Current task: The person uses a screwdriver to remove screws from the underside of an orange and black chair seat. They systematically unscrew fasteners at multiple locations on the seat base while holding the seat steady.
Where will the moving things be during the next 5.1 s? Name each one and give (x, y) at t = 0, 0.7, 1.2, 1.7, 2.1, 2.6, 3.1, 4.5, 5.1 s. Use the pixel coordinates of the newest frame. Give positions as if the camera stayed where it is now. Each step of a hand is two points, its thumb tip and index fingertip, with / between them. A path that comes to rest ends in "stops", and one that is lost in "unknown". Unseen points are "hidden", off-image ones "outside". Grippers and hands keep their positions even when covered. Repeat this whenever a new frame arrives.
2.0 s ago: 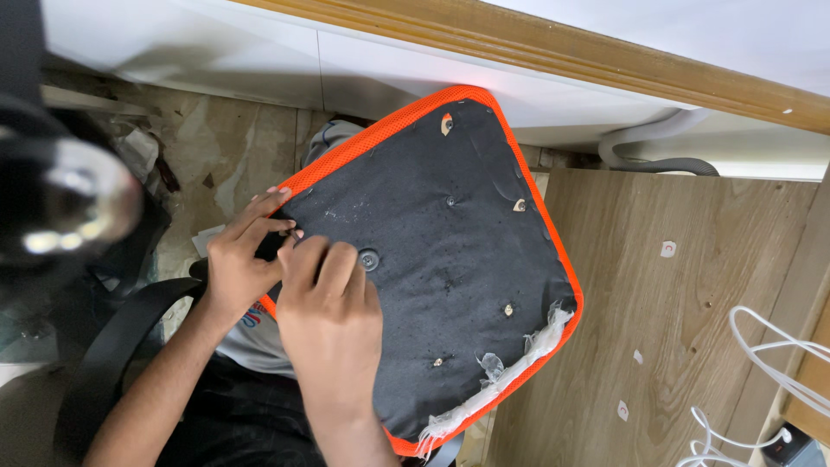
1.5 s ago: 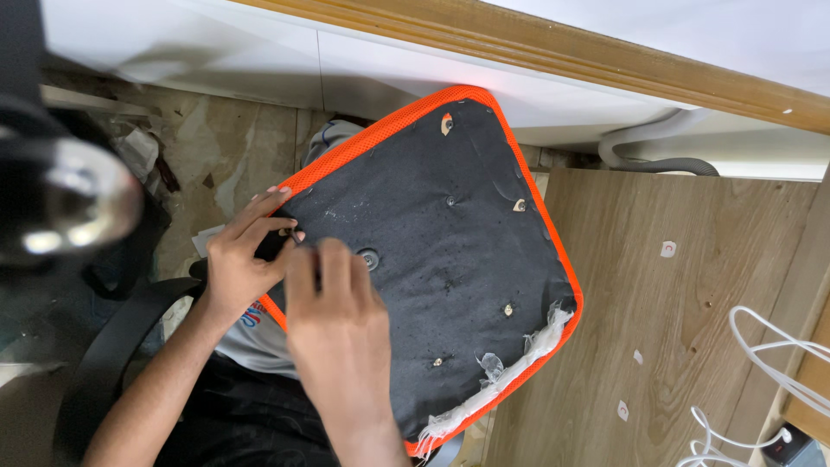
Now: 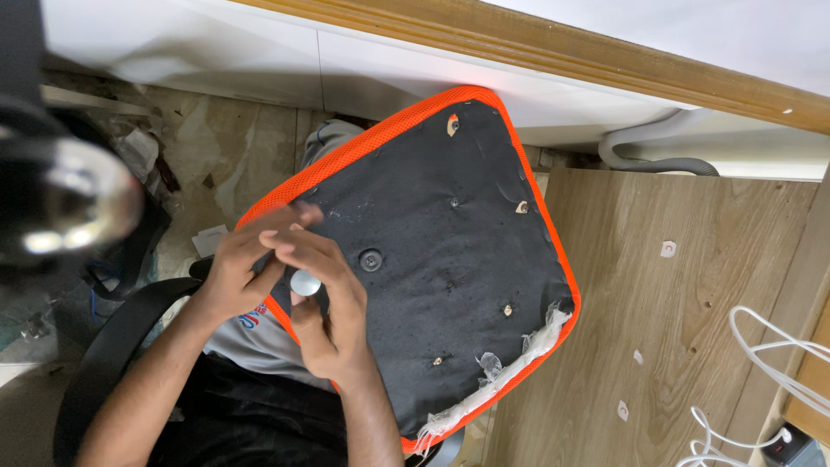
orange and black chair seat: (419, 267) (419, 267) (422, 268) (419, 268) (396, 266) (389, 264) (394, 267) stops
red and black screwdriver: (303, 276) (290, 261) (337, 247) (307, 257) (185, 276) (216, 245) (188, 287) (267, 262) (293, 272)
left hand: (284, 248)/(299, 219) (287, 230)/(287, 222) (282, 236)/(290, 210) (288, 243)/(289, 217) (238, 266)/(240, 233) (244, 245)/(238, 217) (249, 244)/(251, 213) (258, 239)/(256, 216) (259, 239)/(255, 215)
right hand: (294, 288)/(284, 250) (275, 237)/(288, 226) (300, 234)/(303, 221) (286, 235)/(283, 227) (238, 249)/(230, 242) (238, 228)/(232, 221) (242, 237)/(242, 235) (246, 236)/(256, 226) (250, 237)/(248, 230)

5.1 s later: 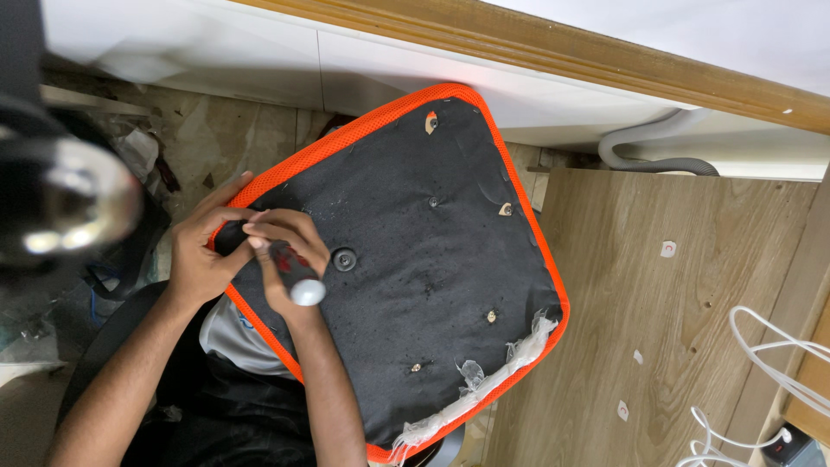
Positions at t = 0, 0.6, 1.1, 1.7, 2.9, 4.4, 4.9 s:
red and black screwdriver: (293, 270) (291, 233) (283, 253) (306, 227) (291, 242) (324, 298) (321, 304)
right hand: (250, 235)/(249, 227) (266, 226)/(262, 218) (250, 233)/(266, 221) (253, 234)/(261, 217) (267, 232)/(258, 222) (249, 239)/(255, 233) (275, 230)/(278, 224)

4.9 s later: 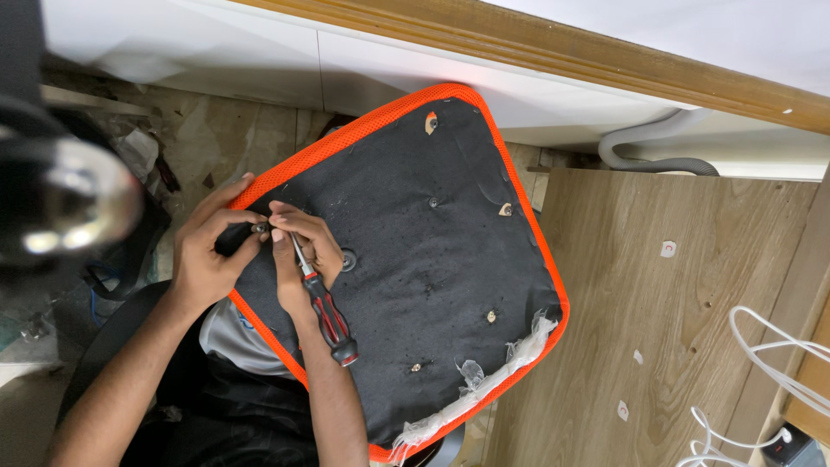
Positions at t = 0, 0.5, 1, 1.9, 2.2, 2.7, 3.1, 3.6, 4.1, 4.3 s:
red and black screwdriver: (322, 304) (363, 254) (347, 241) (284, 256) (284, 245) (269, 230) (287, 231) (287, 242) (271, 257) (245, 249)
right hand: (276, 229)/(278, 223) (282, 232)/(294, 227) (276, 229)/(278, 227) (249, 232)/(257, 210) (270, 232)/(249, 209) (258, 225)/(251, 216) (265, 228)/(258, 220) (272, 233)/(260, 216) (248, 236)/(260, 222) (262, 233)/(250, 222)

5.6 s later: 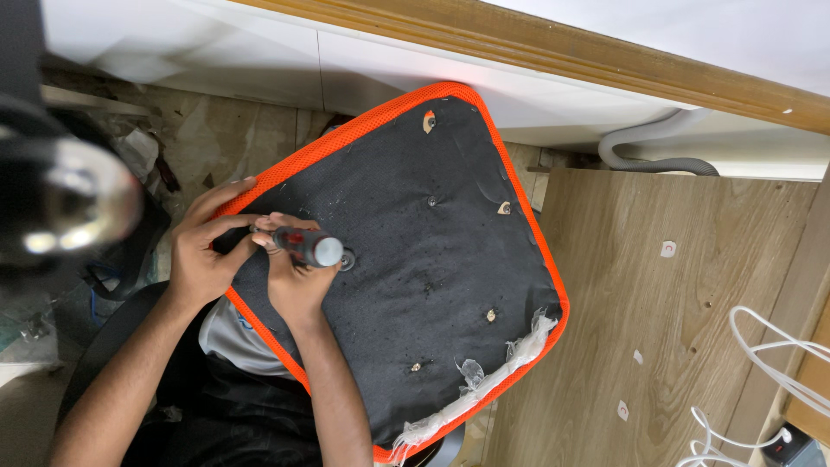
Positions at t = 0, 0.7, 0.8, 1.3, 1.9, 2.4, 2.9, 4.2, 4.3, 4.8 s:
orange and black chair seat: (393, 267) (393, 267) (393, 267) (392, 266) (387, 266) (369, 265) (284, 242) (259, 238) stops
red and black screwdriver: (300, 244) (231, 266) (227, 258) (236, 278) (435, 271) (433, 280) (413, 232) (426, 231) (423, 231) (420, 242)
small metal screw: (254, 228) hidden hidden hidden (336, 222) (259, 200) (127, 259) (293, 249) (301, 245) (304, 256)
left hand: (258, 235)/(259, 216) (256, 238)/(259, 210) (253, 238)/(255, 213) (254, 244)/(247, 221) (339, 229)/(324, 221) (263, 205)/(248, 190) (138, 271)/(123, 275) (288, 251)/(286, 244) (299, 249)/(293, 244) (303, 258)/(298, 251)
right hand: (260, 233)/(275, 221) (250, 242)/(235, 221) (255, 241)/(240, 218) (274, 251)/(251, 232) (442, 281)/(439, 268) (451, 284)/(446, 258) (387, 246)/(381, 248) (384, 221)/(379, 219) (382, 222)/(376, 221) (376, 234)/(371, 232)

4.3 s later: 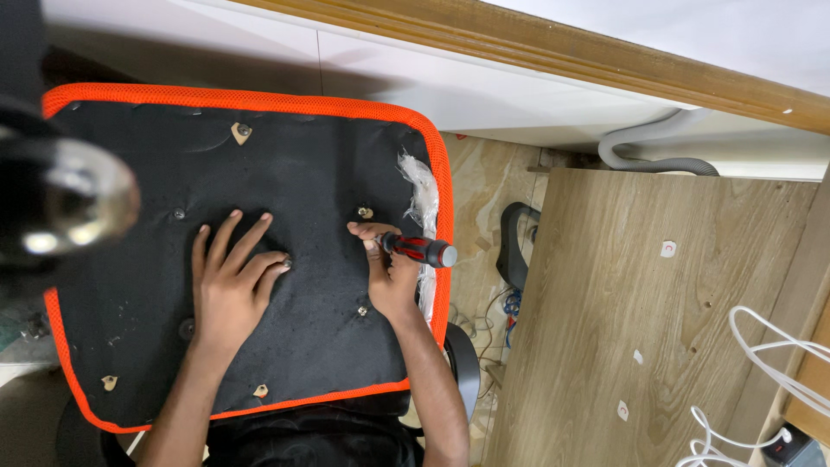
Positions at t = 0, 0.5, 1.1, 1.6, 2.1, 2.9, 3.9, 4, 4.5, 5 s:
orange and black chair seat: (243, 257) (243, 258) (243, 258) (243, 258) (243, 258) (243, 259) (255, 241) (261, 238) (278, 243) (276, 234)
red and black screwdriver: (410, 246) (407, 257) (404, 258) (405, 256) (405, 256) (406, 254) (435, 273) (444, 267) (456, 371) (444, 376)
small metal screw: (285, 262) (289, 273) (287, 275) (286, 274) (283, 275) (264, 285) (254, 272) (258, 269) (276, 268) (277, 273)
left hand: (283, 266)/(278, 260) (288, 275)/(283, 268) (284, 276)/(280, 269) (284, 274)/(280, 267) (280, 275)/(278, 269) (260, 287)/(256, 280) (254, 271)/(248, 267) (257, 266)/(253, 262) (276, 269)/(269, 263) (274, 274)/(267, 269)
right hand: (367, 238)/(362, 237) (361, 250)/(357, 248) (361, 251)/(354, 247) (360, 250)/(355, 248) (360, 251)/(354, 248) (361, 249)/(355, 245) (385, 260)/(384, 257) (391, 263)/(390, 260) (408, 361)/(400, 362) (407, 330)/(404, 332)

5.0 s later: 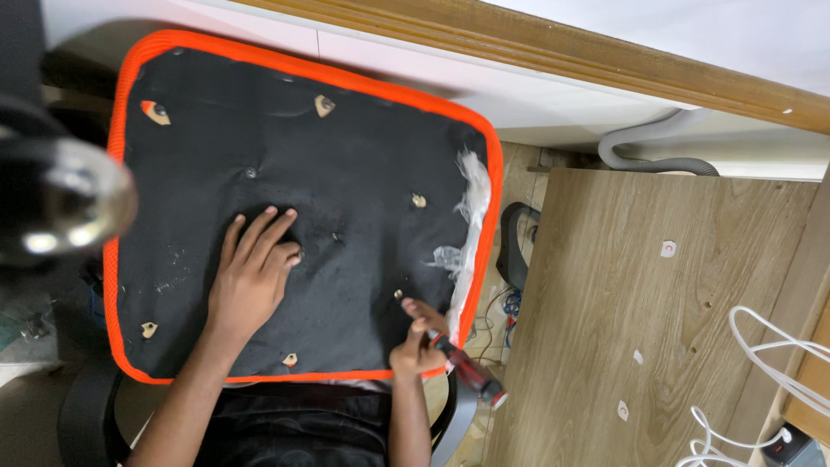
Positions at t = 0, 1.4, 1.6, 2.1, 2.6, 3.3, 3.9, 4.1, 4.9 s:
orange and black chair seat: (298, 217) (282, 209) stops
red and black screwdriver: (459, 362) (374, 387) (374, 413) (380, 366) (372, 375) (311, 401) (287, 410) stops
small metal screw: (300, 254) (274, 366) (276, 375) (290, 366) (290, 357) hidden hidden hidden hidden
left hand: (296, 256)/(290, 251) (268, 359)/(261, 356) (270, 370)/(265, 373) (282, 363)/(281, 354) (286, 361)/(284, 351) (280, 362)/(275, 352) (280, 364)/(273, 354) (282, 367)/(275, 352) (278, 370)/(286, 336)
right hand: (423, 316)/(420, 318) (325, 371)/(328, 373) (325, 373)/(330, 382) (336, 352)/(336, 353) (325, 360)/(326, 362) (279, 377)/(290, 372) (271, 379)/(285, 372) (269, 379)/(285, 371) (279, 374)/(271, 371)

